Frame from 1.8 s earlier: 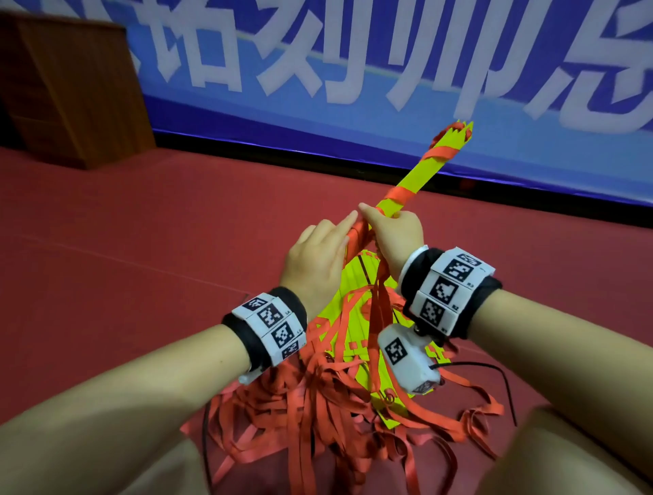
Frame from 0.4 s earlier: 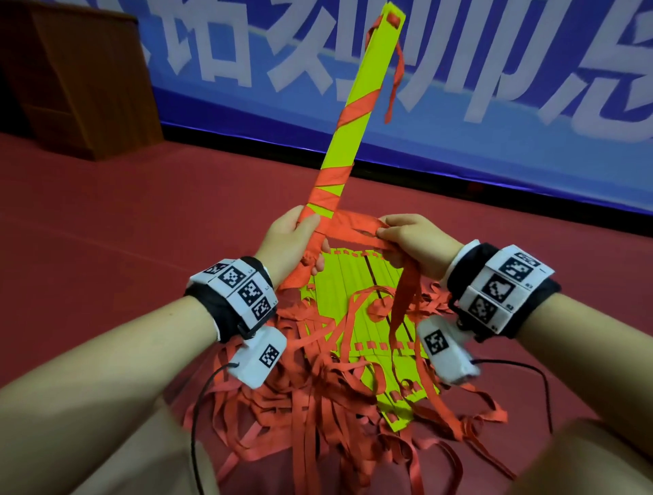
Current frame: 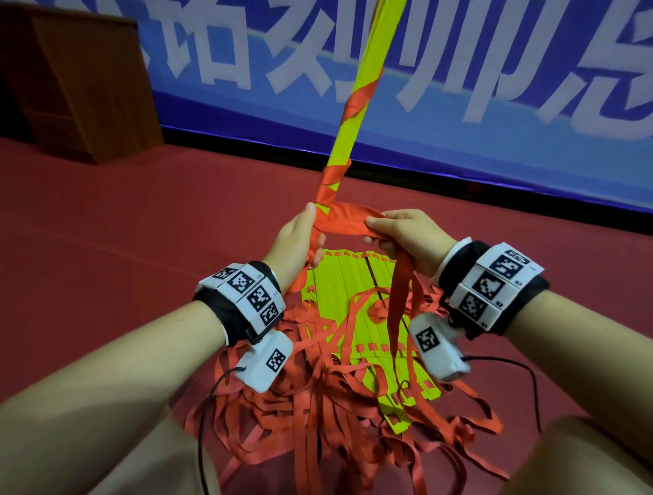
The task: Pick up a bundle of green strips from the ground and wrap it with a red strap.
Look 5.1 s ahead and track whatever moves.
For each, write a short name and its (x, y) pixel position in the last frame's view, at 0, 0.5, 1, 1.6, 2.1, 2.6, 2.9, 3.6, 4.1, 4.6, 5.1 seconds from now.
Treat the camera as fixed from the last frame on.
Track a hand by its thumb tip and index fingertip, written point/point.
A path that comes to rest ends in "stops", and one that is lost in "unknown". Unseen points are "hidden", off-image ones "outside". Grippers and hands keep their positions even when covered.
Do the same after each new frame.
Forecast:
bundle of yellow-green strips: (338, 165) (367, 193) (335, 173) (345, 188) (326, 179) (342, 187) (327, 191) (336, 189) (331, 199) (397, 197) (361, 184)
red strap: (362, 220) (378, 239) (379, 222) (372, 222) (366, 224) (371, 239) (372, 232) (369, 239) (373, 232) (381, 236) (378, 217)
left hand: (311, 203)/(324, 226) (357, 254)/(345, 242) (336, 219)/(337, 211) (331, 234)/(330, 226) (324, 218)/(332, 220) (340, 238)/(332, 225) (337, 240)/(328, 209) (327, 223)/(328, 198) (362, 236)/(330, 196) (375, 265)/(357, 218) (353, 253)/(347, 212)
right hand: (365, 221)/(368, 230) (372, 221)/(367, 238) (391, 222)/(377, 232) (379, 214)/(363, 227) (373, 217)/(353, 219) (383, 236)/(372, 246) (386, 224)/(369, 226) (374, 227)/(367, 235) (368, 207)/(361, 218) (379, 206)/(374, 198) (371, 212)/(371, 218)

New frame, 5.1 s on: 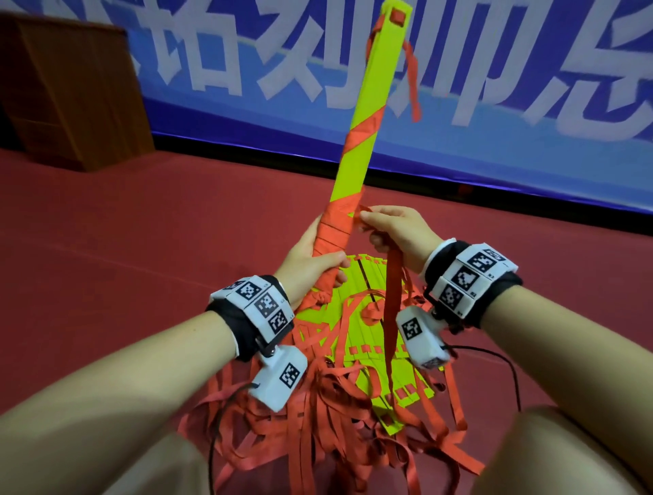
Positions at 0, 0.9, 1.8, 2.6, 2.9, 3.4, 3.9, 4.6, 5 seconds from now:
bundle of yellow-green strips: (348, 187) (360, 198) (368, 190) (338, 181) (338, 185) (371, 212) (389, 195) (373, 182) (361, 183)
red strap: (365, 219) (368, 225) (370, 216) (366, 213) (364, 220) (382, 234) (378, 215) (378, 208) (371, 215)
left hand: (342, 256)/(336, 215) (349, 237)/(339, 219) (351, 245)/(353, 221) (322, 233)/(322, 205) (320, 232)/(322, 198) (341, 252)/(329, 220) (345, 256)/(348, 216) (368, 256)/(352, 222) (352, 267)/(339, 244)
right hand: (358, 215)/(359, 221) (367, 207)/(363, 222) (367, 208)/(362, 209) (373, 211)/(381, 226) (367, 229)/(360, 231) (380, 226)/(371, 235) (363, 196)/(375, 202) (369, 185)/(369, 195) (361, 215)/(351, 206)

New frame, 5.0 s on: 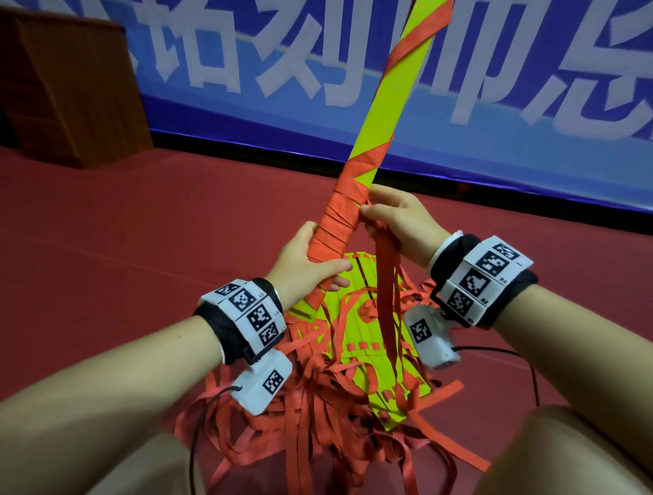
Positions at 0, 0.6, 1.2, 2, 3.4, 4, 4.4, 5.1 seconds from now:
bundle of yellow-green strips: (357, 179) (334, 178) (364, 196) (359, 182) (344, 177) (343, 186) (361, 198) (354, 180)
red strap: (367, 211) (365, 205) (374, 222) (370, 208) (369, 230) (366, 213) (370, 219) (368, 207)
left hand: (348, 262)/(335, 240) (321, 245)/(310, 201) (350, 251)/(327, 205) (334, 238)/(335, 202) (327, 224)/(325, 196) (324, 224)/(325, 205) (330, 239)/(324, 206) (338, 256)/(336, 199)
right hand: (357, 211)/(348, 202) (375, 211)/(369, 215) (367, 205)/(359, 208) (360, 201)/(355, 206) (361, 218)/(352, 236) (365, 206)/(359, 228) (372, 190)/(374, 218) (364, 196)/(357, 182)

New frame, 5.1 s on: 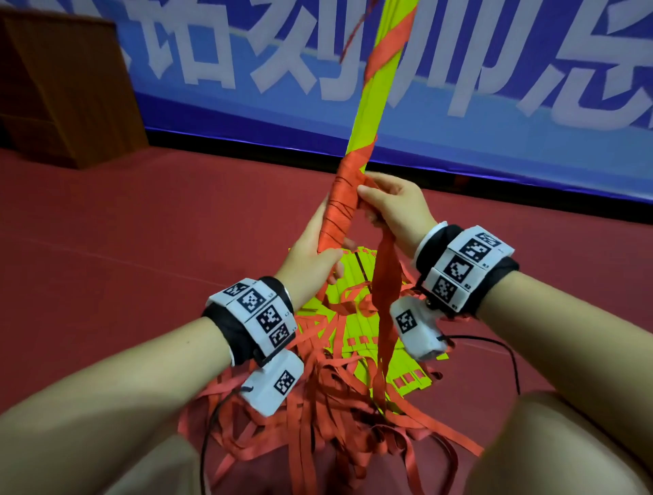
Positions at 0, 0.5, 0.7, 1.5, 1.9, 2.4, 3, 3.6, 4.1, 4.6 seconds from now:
bundle of yellow-green strips: (351, 173) (359, 205) (365, 203) (370, 183) (354, 185) (326, 189) (309, 197) (332, 203) (346, 211) (339, 212)
red strap: (365, 200) (378, 218) (377, 221) (378, 208) (368, 209) (346, 223) (334, 231) (355, 233) (362, 237) (364, 233)
left hand: (337, 251)/(333, 193) (331, 242)/(334, 209) (335, 248)/(332, 201) (347, 247)/(338, 212) (359, 252)/(333, 217) (333, 237)/(318, 192) (308, 235)/(302, 187) (330, 229)/(333, 191) (338, 230)/(311, 196) (348, 246)/(344, 217)
right hand: (362, 189)/(354, 176) (372, 193)/(370, 213) (367, 192)/(369, 208) (370, 177)/(368, 190) (357, 183)/(356, 199) (338, 201)/(323, 194) (339, 222)/(338, 238) (355, 226)/(335, 226) (354, 214)/(342, 209) (354, 225)/(348, 228)

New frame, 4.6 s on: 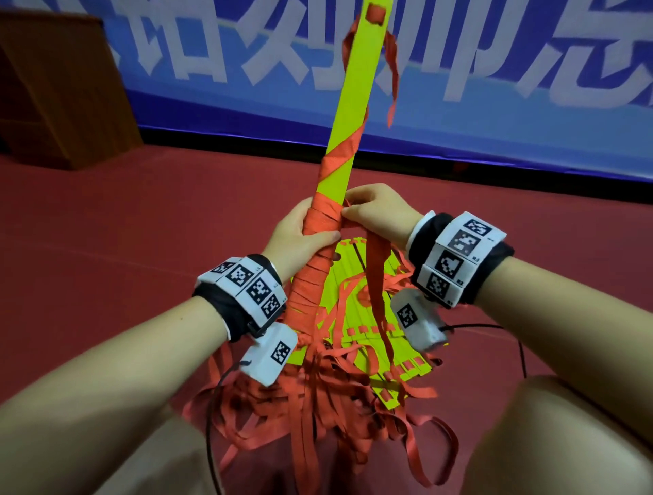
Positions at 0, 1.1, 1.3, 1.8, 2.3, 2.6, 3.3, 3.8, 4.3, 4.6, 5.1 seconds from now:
bundle of yellow-green strips: (329, 201) (329, 203) (334, 208) (344, 198) (329, 191) (331, 192) (321, 184) (319, 184) (329, 189) (331, 195) (349, 210)
red strap: (354, 221) (348, 216) (348, 220) (359, 211) (349, 207) (353, 206) (353, 206) (351, 197) (355, 207) (356, 206) (371, 214)
left hand: (339, 235)/(334, 206) (329, 220)/(322, 182) (337, 233)/(312, 193) (340, 243)/(337, 230) (327, 232)/(320, 208) (322, 230)/(323, 197) (312, 222)/(312, 187) (310, 221)/(308, 192) (316, 226)/(318, 192) (316, 228)/(319, 192) (328, 237)/(333, 204)
right hand: (344, 214)/(338, 218) (345, 212)/(332, 216) (336, 207)/(336, 218) (349, 201)/(345, 206) (342, 193)/(335, 201) (356, 221)/(345, 221) (352, 219)/(345, 218) (351, 194)/(349, 209) (357, 205)/(354, 216) (359, 212)/(355, 216) (363, 199)/(357, 203)

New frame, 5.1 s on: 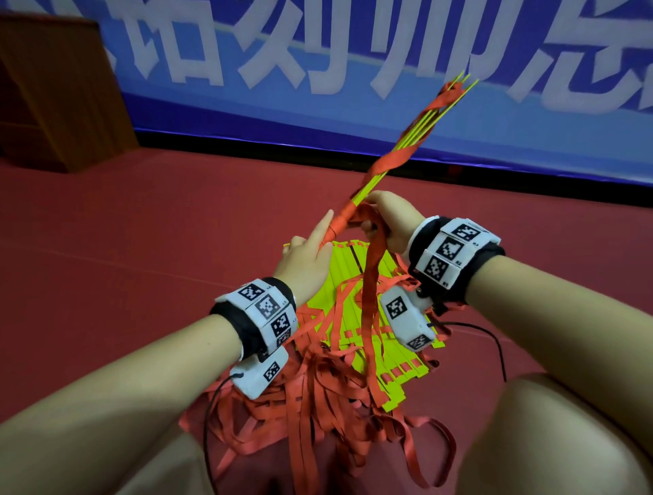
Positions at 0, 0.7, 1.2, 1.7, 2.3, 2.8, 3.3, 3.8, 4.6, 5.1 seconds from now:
bundle of yellow-green strips: (347, 212) (326, 200) (310, 203) (326, 205) (331, 199) (332, 206) (316, 211) (318, 209) (330, 219) (328, 212)
red strap: (369, 216) (350, 213) (340, 211) (348, 207) (355, 208) (355, 215) (348, 210) (350, 210) (354, 227) (356, 226)
left hand: (326, 240)/(331, 207) (329, 248)/(327, 231) (321, 240)/(307, 201) (314, 234)/(316, 198) (344, 245)/(332, 228) (331, 250)/(327, 218) (313, 233)/(313, 211) (333, 252)/(326, 245) (332, 227)/(331, 213) (336, 247)/(324, 203)
right hand: (361, 202)/(355, 206) (335, 192)/(329, 202) (352, 211)/(339, 217) (351, 200)/(351, 203) (345, 195)/(336, 192) (343, 199)/(342, 206) (357, 216)/(350, 217) (348, 196)/(347, 206) (335, 205)/(337, 216) (338, 199)/(333, 195)

